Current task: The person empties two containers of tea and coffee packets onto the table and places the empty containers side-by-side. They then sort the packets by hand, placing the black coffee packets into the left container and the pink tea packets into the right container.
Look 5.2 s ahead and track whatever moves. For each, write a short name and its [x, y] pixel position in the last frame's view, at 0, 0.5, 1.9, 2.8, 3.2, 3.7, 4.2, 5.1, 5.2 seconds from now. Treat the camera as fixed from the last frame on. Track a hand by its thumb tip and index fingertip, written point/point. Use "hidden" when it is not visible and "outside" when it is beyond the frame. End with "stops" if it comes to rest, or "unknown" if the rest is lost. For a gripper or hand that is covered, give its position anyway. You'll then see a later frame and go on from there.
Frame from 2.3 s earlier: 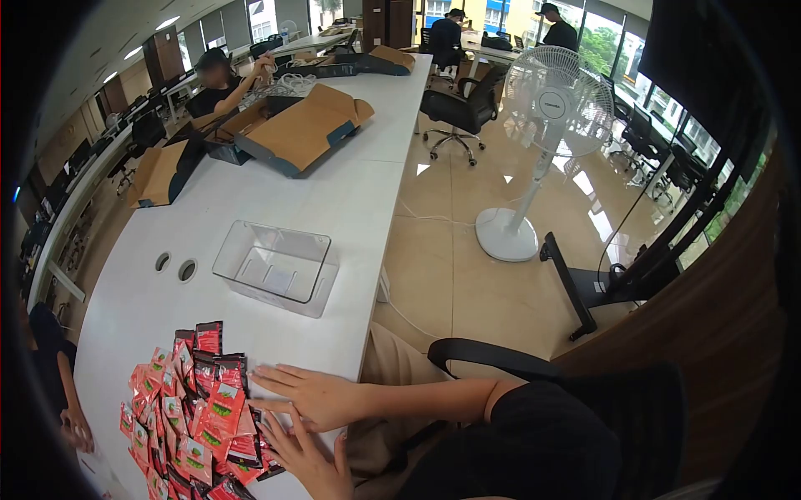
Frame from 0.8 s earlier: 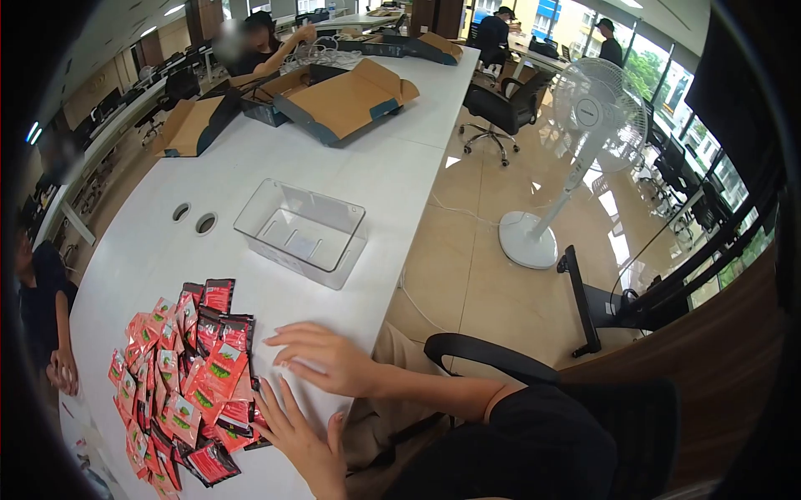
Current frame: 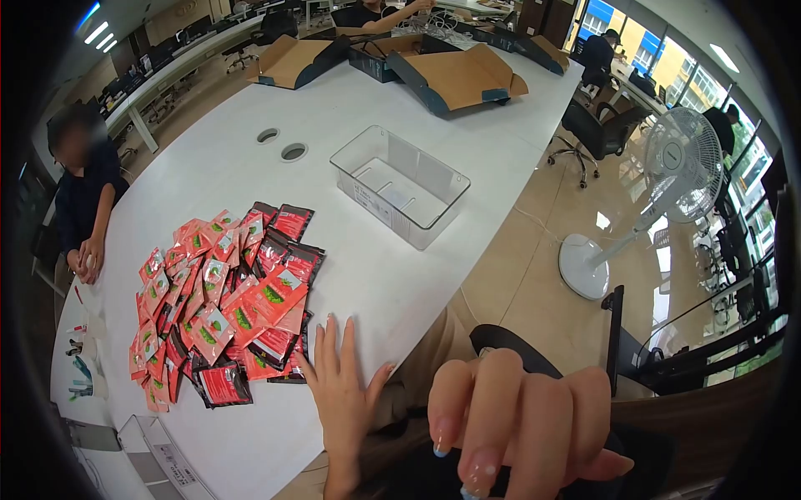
right hand: [591, 454]/[550, 464] [579, 461]/[542, 469] [574, 466]/[542, 472] [562, 466]/[529, 473] [354, 327]/[348, 287] [342, 325]/[332, 275] stops

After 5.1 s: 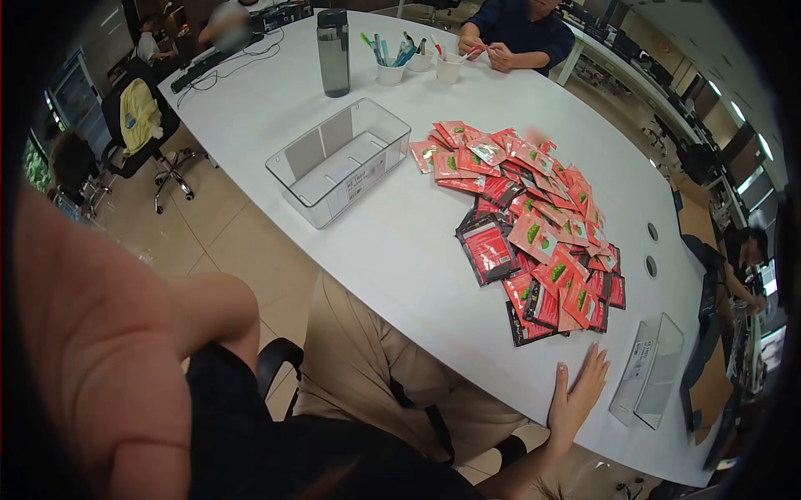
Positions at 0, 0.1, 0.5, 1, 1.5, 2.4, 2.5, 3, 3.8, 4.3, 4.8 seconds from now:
clear plastic container: [647, 371] [647, 371] [647, 371] [647, 371] [641, 379] [617, 387] [609, 389] [574, 395] [568, 357] [569, 342] [566, 342]
clear plastic container: [340, 161] [340, 161] [340, 161] [340, 161] [340, 161] [348, 175] [352, 181] [401, 276] [443, 273] [452, 258] [453, 258]
right hand: [565, 367]/[598, 346] [563, 368]/[597, 347] [561, 368]/[600, 345] [647, 379]/[666, 375] [629, 414]/[639, 401] [599, 415]/[608, 407] [590, 422]/[599, 413] [548, 440]/[556, 426] [534, 395]/[539, 381] [535, 373]/[539, 358] [519, 368]/[535, 355]

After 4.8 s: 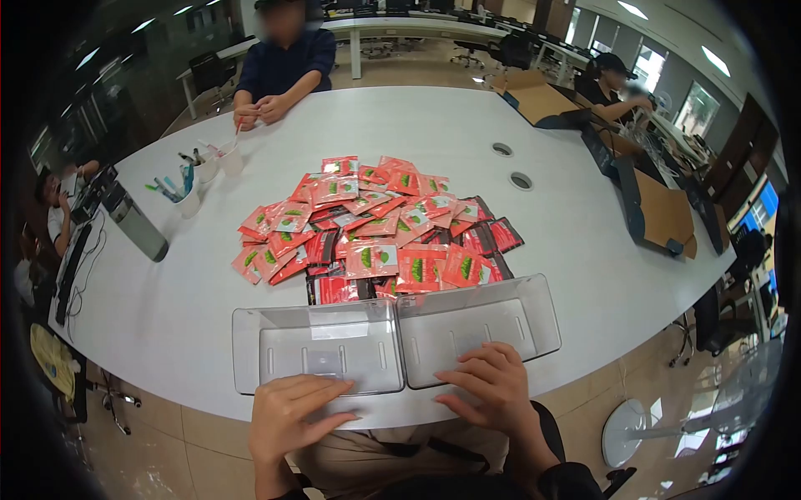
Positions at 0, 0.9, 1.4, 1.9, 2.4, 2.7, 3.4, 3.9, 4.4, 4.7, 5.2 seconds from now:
pink Cozy tea packet: hidden [401, 183] [401, 183] [401, 183] [401, 183] [401, 183] [401, 183] [389, 173] [387, 171] [385, 174] [471, 312]
pink Cozy tea packet: [419, 269] [419, 269] [419, 269] [419, 269] [414, 255] [429, 233] [417, 190] [410, 180] [397, 179] [388, 178] [438, 295]
left hand: [347, 409]/[351, 382] [414, 386]/[422, 372] [411, 386]/[420, 372] [404, 389]/[420, 373] [401, 392]/[417, 371] [401, 392]/[417, 371] [401, 394]/[420, 372] [399, 393]/[419, 372] [414, 391]/[423, 375] [417, 393]/[424, 376] [402, 396]/[364, 321]
right hand: [442, 393]/[444, 376] [523, 280]/[520, 262] [459, 283]/[470, 264] [443, 244]/[449, 242] [413, 275]/[431, 263] [415, 241]/[443, 240] [404, 182]/[412, 176] [394, 186]/[404, 177] [402, 189]/[401, 179] [390, 189]/[392, 173] [458, 318]/[449, 287]

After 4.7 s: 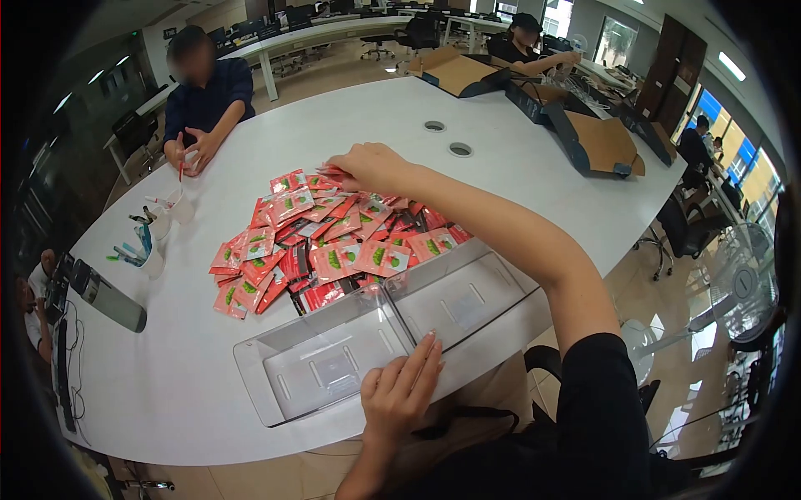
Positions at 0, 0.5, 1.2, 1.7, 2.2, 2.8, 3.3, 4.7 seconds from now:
pink Cozy tea packet: hidden hidden hidden [323, 227] [336, 211] [375, 200] [415, 280] [410, 282]
pink Cozy tea packet: [335, 175] [459, 265] [391, 370] [377, 372] [391, 368] [391, 366] [395, 361] [401, 363]
pink Cozy tea packet: [338, 179] [426, 262] [376, 378] [365, 380] [376, 380] [373, 382] [377, 379] [380, 387]
left hand: [433, 365]/[434, 345] [426, 362]/[366, 306] [377, 381]/[355, 381] [375, 387]/[341, 407] [376, 383]/[345, 399] [380, 379]/[350, 395] [379, 382]/[350, 394] [393, 380]/[361, 392]
right hand: [343, 188]/[341, 173] [449, 273]/[431, 250] [453, 328]/[456, 259] [329, 236]/[331, 211] [338, 213]/[336, 203] [415, 212]/[401, 209] [437, 277]/[398, 256] [441, 284]/[433, 251]

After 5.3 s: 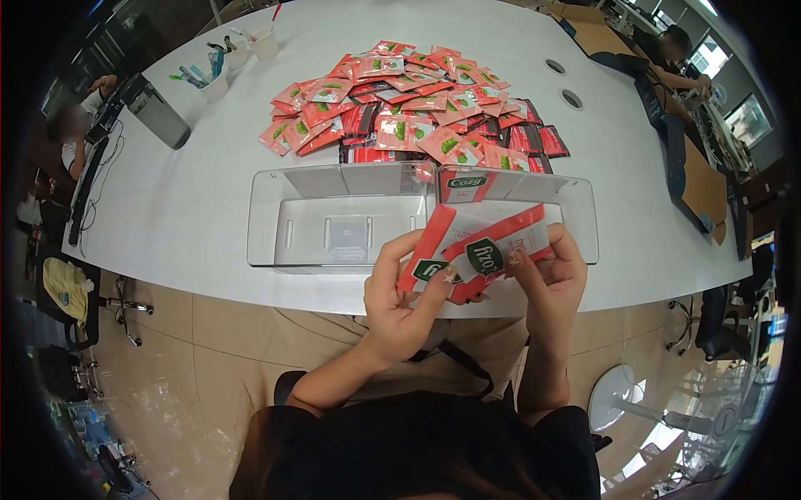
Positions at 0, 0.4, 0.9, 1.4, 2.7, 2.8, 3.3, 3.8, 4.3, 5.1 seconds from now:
pink Cozy tea packet: [498, 247] [597, 216] [545, 201] [519, 192] hidden hidden [522, 190] stops
pink Cozy tea packet: [432, 254] [426, 246] [401, 227] [427, 256] [435, 261] [436, 261] [437, 263] [438, 260] [526, 241] [568, 210]
left hand: [450, 275]/[418, 228] [418, 260]/[404, 237] [400, 242]/[381, 207] [413, 261]/[403, 252] [419, 270]/[408, 259] [420, 270]/[409, 259] [419, 270]/[410, 258] [424, 267]/[408, 251] [478, 262]/[456, 215] [482, 460]/[505, 499]
right hand: [505, 259]/[522, 241] [595, 223]/[612, 192] [553, 211]/[548, 189] [527, 193]/[529, 158] [471, 211]/[463, 197] [472, 203]/[465, 182] [478, 184]/[471, 157] [488, 207]/[491, 169] [530, 254]/[537, 204] [575, 208]/[577, 193]

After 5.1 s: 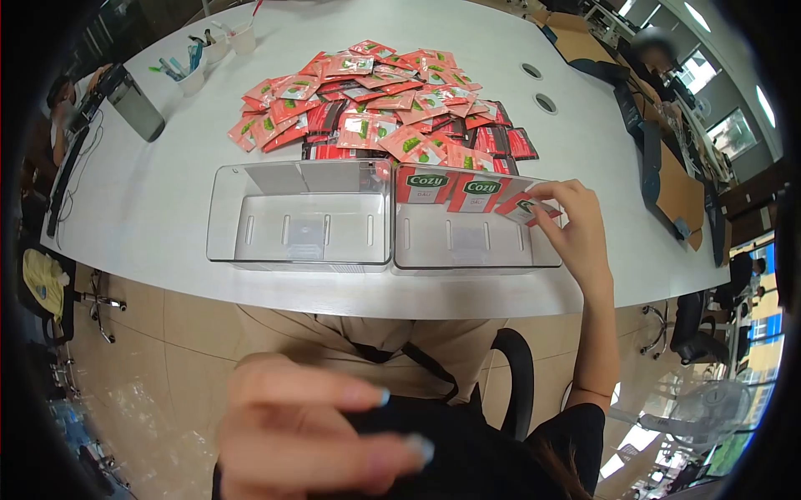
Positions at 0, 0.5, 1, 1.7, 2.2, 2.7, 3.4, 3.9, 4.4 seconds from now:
clear plastic container: [302, 214] [302, 214] [302, 216] [311, 218] [311, 218] [320, 214] [390, 217] stops
pink Cozy tea packet: [528, 210] [519, 193] [526, 189] stops
black and red coffee packets: [517, 142] [517, 142] [517, 142] [517, 142] [518, 147] [533, 120] [426, 245] [306, 225] [241, 190]
left hand: [412, 466]/outside [259, 382]/[262, 404] [190, 227]/[195, 202] [200, 228]/[213, 205] [200, 230]/[217, 207] [226, 248]/[220, 205] [317, 272]/[291, 224] [288, 253]/[272, 202] [230, 204]/[212, 189]
right hand: [538, 209]/[540, 193] [533, 200]/[542, 170] [553, 233]/[573, 204] [572, 193]/[578, 176] [485, 153]/[500, 131] [535, 125]/[550, 108] [427, 286]/[410, 280] [331, 286]/[305, 273] [546, 184]/[540, 153]

